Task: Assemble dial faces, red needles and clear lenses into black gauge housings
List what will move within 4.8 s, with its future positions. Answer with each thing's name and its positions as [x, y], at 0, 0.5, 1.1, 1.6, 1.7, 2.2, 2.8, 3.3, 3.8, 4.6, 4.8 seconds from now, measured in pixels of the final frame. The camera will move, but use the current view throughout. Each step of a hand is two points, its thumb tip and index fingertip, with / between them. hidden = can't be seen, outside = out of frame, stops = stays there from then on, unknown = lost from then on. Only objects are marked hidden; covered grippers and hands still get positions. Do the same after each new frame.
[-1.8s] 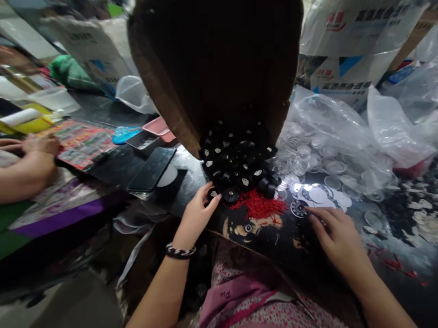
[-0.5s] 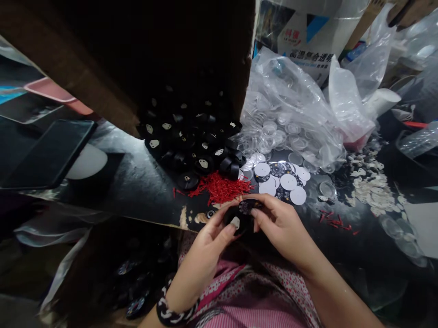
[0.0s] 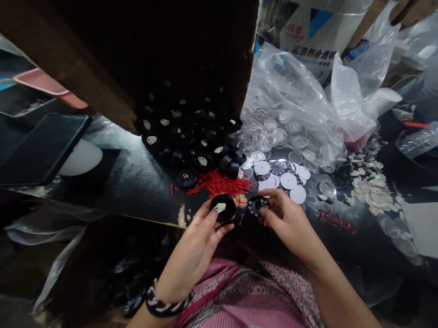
black round gauge housing: [222, 210] [241, 216] [219, 222] [217, 207] [218, 206] [229, 207] [230, 213] [233, 212] [236, 215] [243, 221] [218, 246]
black printed dial face: [258, 206] [245, 218] [220, 222] [218, 208] [218, 206] [231, 208] [231, 212] [234, 214] hidden hidden hidden
clear round lens: [327, 189] [327, 189] [327, 189] [327, 189] [327, 189] [327, 189] [327, 189] [327, 189] [326, 182] [243, 220] [218, 243]
left hand: [218, 207]/[220, 199] [238, 219]/[240, 202] [223, 225]/[220, 212] [214, 209]/[215, 197] [216, 208]/[216, 197] [232, 212]/[233, 198] [233, 218]/[234, 201] [230, 233]/[231, 213] unknown
right hand: [263, 208]/[257, 193] [251, 211]/[250, 208] [247, 214]/[240, 210] [237, 203]/[239, 206] [236, 205]/[238, 207] [240, 212]/[237, 217] [241, 218]/[241, 224] [246, 209]/[243, 210] [331, 188]/[327, 177] [249, 198]/[246, 217] [232, 217]/[233, 230]

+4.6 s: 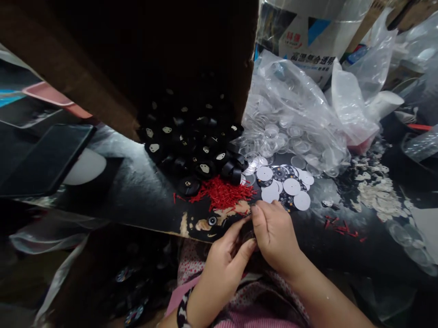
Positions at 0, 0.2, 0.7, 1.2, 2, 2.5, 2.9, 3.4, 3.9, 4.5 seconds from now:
black round gauge housing: [247, 231] [222, 256] hidden hidden hidden hidden hidden hidden hidden hidden
black round gauge housing: [189, 186] [189, 186] [186, 189] [230, 234] [229, 219] [240, 217] [246, 228] [246, 230] [234, 229] [225, 224]
black printed dial face: hidden hidden hidden hidden [278, 196] [254, 225] [249, 232] [249, 231] [235, 229] [225, 224]
clear round lens: [248, 229] [219, 254] hidden hidden hidden hidden hidden hidden hidden hidden
left hand: [256, 234]/[257, 214] [216, 262]/[222, 239] [194, 191]/[184, 175] [218, 229]/[228, 218] [219, 213]/[233, 205] [230, 218]/[236, 206] [241, 227]/[245, 210] [246, 232]/[249, 216] [234, 255]/[243, 231] [221, 226]/[224, 213]
right hand: [253, 206]/[250, 226] [236, 226]/[238, 239] [229, 243]/[228, 254] [237, 245]/[228, 215] [279, 201]/[272, 194] [258, 215]/[251, 213] [255, 220]/[255, 220] [254, 223]/[255, 219] [263, 225]/[255, 219] [245, 219]/[245, 221]

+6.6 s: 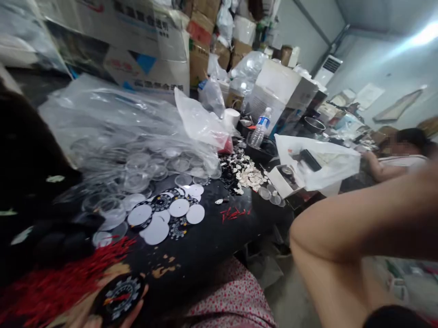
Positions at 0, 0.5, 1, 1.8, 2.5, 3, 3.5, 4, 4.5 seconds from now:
black round gauge housing: hidden [108, 313] [139, 278] [139, 296] hidden hidden hidden hidden hidden
black round gauge housing: hidden hidden hidden hidden hidden outside [81, 299] [106, 293] [111, 299]
black printed dial face: hidden [112, 311] [140, 278] hidden hidden hidden hidden hidden hidden
black printed dial face: hidden hidden hidden hidden hidden [162, 232] [115, 276] [108, 297] [116, 297]
small red gauge needle: hidden [110, 313] [139, 278] hidden hidden hidden hidden hidden hidden
clear round lens: hidden hidden [181, 181] [140, 293] hidden hidden hidden hidden hidden

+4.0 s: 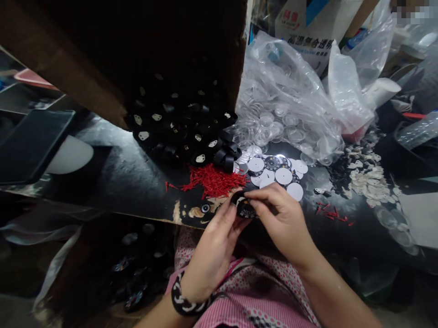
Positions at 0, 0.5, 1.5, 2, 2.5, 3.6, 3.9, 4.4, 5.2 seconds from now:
black round gauge housing: [242, 204] [242, 210] [210, 207] [218, 203] [222, 206] [234, 212] [234, 215] [236, 214] [239, 208]
black printed dial face: [246, 209] [245, 211] [212, 207] [219, 203] [224, 205] [238, 213] [239, 217] [237, 214] [240, 209]
small red gauge needle: hidden hidden hidden hidden [242, 210] [239, 220] [240, 222] [237, 214] hidden
left hand: [234, 203]/[238, 193] [245, 211]/[244, 197] [210, 209]/[211, 198] [219, 203]/[221, 193] [222, 210]/[221, 195] [238, 222]/[236, 207] [238, 224]/[236, 212] [237, 217]/[239, 200] [230, 210]/[236, 201]
right hand: [256, 200]/[249, 196] [249, 205]/[254, 201] [236, 199]/[237, 203] [239, 205]/[239, 203] [249, 209]/[250, 213] [248, 220]/[247, 229] [246, 223]/[247, 234] [249, 222]/[248, 226] [244, 209]/[244, 209]

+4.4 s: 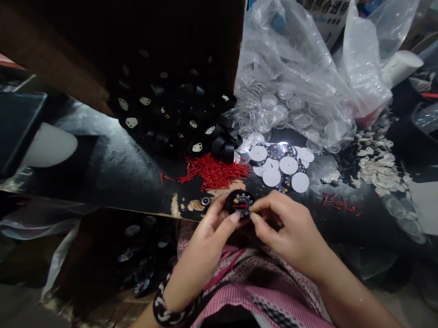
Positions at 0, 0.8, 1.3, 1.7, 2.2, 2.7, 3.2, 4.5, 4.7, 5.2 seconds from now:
black round gauge housing: [240, 205] [242, 199] [239, 194] [237, 196] [249, 198] [239, 214] hidden hidden hidden hidden
black round gauge housing: [197, 148] [197, 148] [197, 148] [197, 148] [197, 148] [197, 148] [197, 148] [228, 190] [234, 192] [241, 192]
black printed dial face: [240, 205] [243, 200] [240, 194] [239, 197] hidden hidden hidden hidden hidden hidden
black printed dial face: hidden hidden hidden hidden hidden hidden hidden [253, 191] [260, 189] [285, 180]
clear round lens: hidden hidden hidden [341, 154] [248, 194] [239, 211] hidden hidden hidden hidden
left hand: [241, 209]/[242, 191] [233, 201]/[239, 191] [245, 213]/[253, 189] [224, 197]/[232, 179] [252, 196]/[253, 180] [241, 218]/[243, 199] [189, 152]/[189, 137] [214, 182]/[229, 171] [219, 186]/[232, 173] [229, 186]/[240, 176]
right hand: [254, 214]/[254, 218] [248, 200]/[248, 200] [319, 162]/[311, 162] [337, 155]/[337, 153] [261, 189]/[248, 182] [243, 184]/[247, 204] [222, 207]/[226, 219] [254, 202]/[247, 194] [260, 194]/[259, 177] [288, 177]/[287, 179]

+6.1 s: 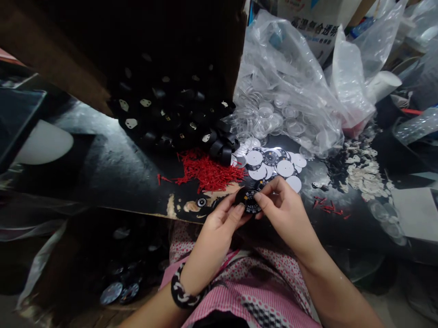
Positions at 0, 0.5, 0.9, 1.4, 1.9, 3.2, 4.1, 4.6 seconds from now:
black round gauge housing: [248, 201] [247, 203] [229, 213] [212, 196] [224, 194] [228, 200] [224, 185] [233, 194]
black printed dial face: [251, 202] [250, 204] [233, 214] [213, 196] [225, 193] [229, 200] [225, 185] hidden
clear round lens: hidden hidden hidden hidden hidden hidden [224, 182] [234, 192]
left hand: [243, 204]/[246, 191] [243, 205]/[245, 195] [232, 216]/[228, 202] [210, 197]/[211, 186] [222, 198]/[221, 183] [222, 199]/[228, 191] [214, 177]/[227, 175] [240, 194]/[241, 180]
right hand: [254, 193]/[263, 196] [254, 196]/[263, 200] [247, 212]/[241, 205] [235, 191]/[238, 193] [233, 202]/[232, 207] [235, 199]/[233, 204] [238, 174]/[226, 163] [235, 167]/[238, 187]

